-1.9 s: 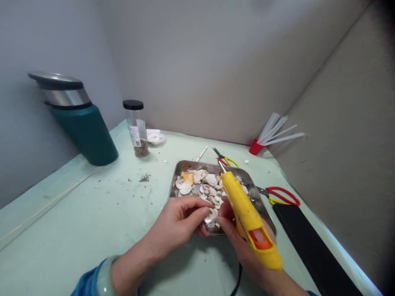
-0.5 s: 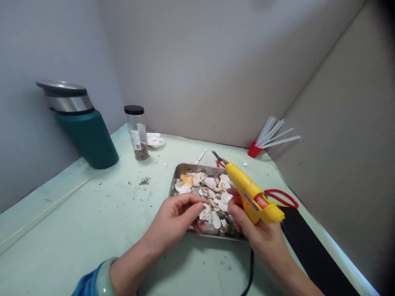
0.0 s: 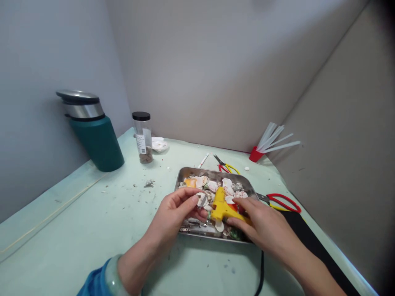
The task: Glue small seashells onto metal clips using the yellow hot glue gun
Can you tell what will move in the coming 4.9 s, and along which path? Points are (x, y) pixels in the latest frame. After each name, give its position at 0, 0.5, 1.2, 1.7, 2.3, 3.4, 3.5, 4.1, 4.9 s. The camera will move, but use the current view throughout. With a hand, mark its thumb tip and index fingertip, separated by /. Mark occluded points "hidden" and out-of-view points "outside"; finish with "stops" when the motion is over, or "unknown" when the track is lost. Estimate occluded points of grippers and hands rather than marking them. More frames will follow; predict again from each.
left hand: (202, 196)/(203, 194) (204, 198)/(202, 197) (208, 202)/(206, 190) stops
right hand: (231, 216)/(232, 204) (207, 209)/(205, 201) (213, 200)/(207, 192) (212, 202)/(206, 193) (210, 205)/(205, 196) (209, 201)/(204, 200) (209, 201)/(206, 204) (208, 203)/(204, 198) (208, 204)/(205, 204)

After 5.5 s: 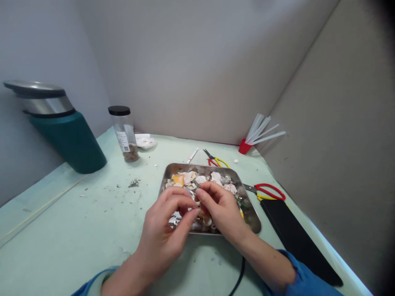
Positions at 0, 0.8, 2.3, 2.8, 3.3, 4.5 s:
metal clip with small seashells: (196, 194) (201, 186) (208, 188) (195, 186) (190, 192) (190, 194)
left hand: (195, 209)/(197, 212) (228, 242)/(236, 250) (222, 228)/(222, 233) (195, 187)/(195, 178) (193, 198)/(192, 184) (191, 200)/(192, 188)
right hand: (196, 189)/(197, 193) (201, 192)/(200, 189) (208, 186)/(205, 186) (199, 193)/(196, 189) (196, 197)/(192, 189) (197, 198)/(192, 190)

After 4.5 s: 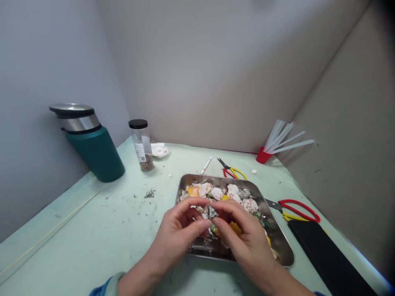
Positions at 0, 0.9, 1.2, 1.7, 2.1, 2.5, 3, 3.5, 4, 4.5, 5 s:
metal clip with small seashells: (209, 213) (209, 210) (209, 209) (210, 212) (211, 216) (207, 213) (201, 212) (201, 212) (202, 215) stops
left hand: (210, 221)/(210, 206) (210, 218)/(204, 209) (209, 213)/(206, 208) (208, 214)/(209, 211) (209, 215)/(210, 213) (212, 219)/(209, 204) (213, 215)/(200, 205) (207, 211)/(206, 207) (209, 213)/(208, 209) (210, 215)/(207, 213) (211, 217)/(207, 213)
right hand: (217, 218)/(211, 209) (216, 216)/(210, 209) (215, 219)/(212, 209) (216, 221)/(213, 209) (214, 223)/(212, 215) (217, 221)/(212, 210) (219, 214)/(216, 221) (221, 214)/(222, 229) (219, 217)/(219, 232) (215, 219)/(214, 218) (222, 214)/(218, 214)

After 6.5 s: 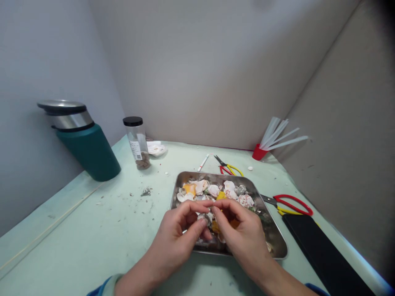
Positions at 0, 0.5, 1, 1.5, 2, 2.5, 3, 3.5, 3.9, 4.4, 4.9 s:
left hand: (208, 220)/(210, 219) (210, 217)/(211, 212) (206, 214)/(210, 209) (209, 214)/(209, 211) (209, 214)/(207, 209) (208, 215)/(207, 210) (210, 217)/(206, 215) (209, 216)/(205, 212) (206, 214)/(205, 213) (208, 216)/(205, 216) (207, 212)/(206, 209)
right hand: (215, 208)/(212, 210) (218, 209)/(217, 215) (221, 205)/(218, 210) (217, 208)/(214, 212) (209, 222)/(211, 221) (208, 224)/(204, 212) (207, 225)/(202, 210) (210, 221)/(206, 212) (210, 222)/(207, 215) (212, 224)/(206, 220) (212, 220)/(210, 220)

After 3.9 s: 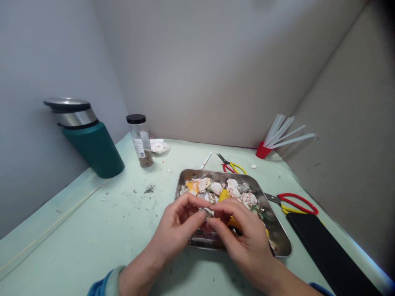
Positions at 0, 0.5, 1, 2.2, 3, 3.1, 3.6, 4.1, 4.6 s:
right hand: (214, 219)/(211, 212) (215, 221)/(210, 217) (216, 217)/(213, 217) (214, 219)/(216, 226) (213, 219)/(216, 221) (212, 220)/(210, 210) (211, 223)/(204, 205) (212, 220)/(204, 202) (210, 223)/(204, 207)

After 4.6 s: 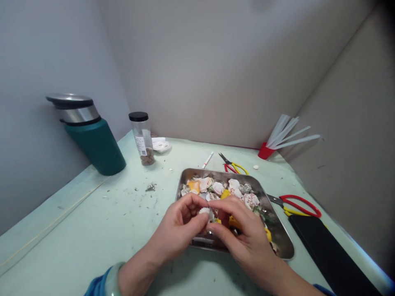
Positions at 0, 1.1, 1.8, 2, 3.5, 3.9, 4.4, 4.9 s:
metal clip with small seashells: (207, 214) (206, 215) (205, 210) (207, 210) stops
left hand: (216, 213)/(212, 210) (213, 213)/(210, 211) (208, 208)/(208, 204) (209, 208)/(208, 205) (215, 218)/(216, 199) (216, 218)/(218, 203) (215, 217)/(215, 202) (215, 216)/(215, 202)
right hand: (212, 223)/(206, 207) (211, 226)/(206, 207) (213, 223)/(211, 203) (216, 221)/(211, 211) (218, 218)/(217, 200) (220, 218)/(215, 208) stops

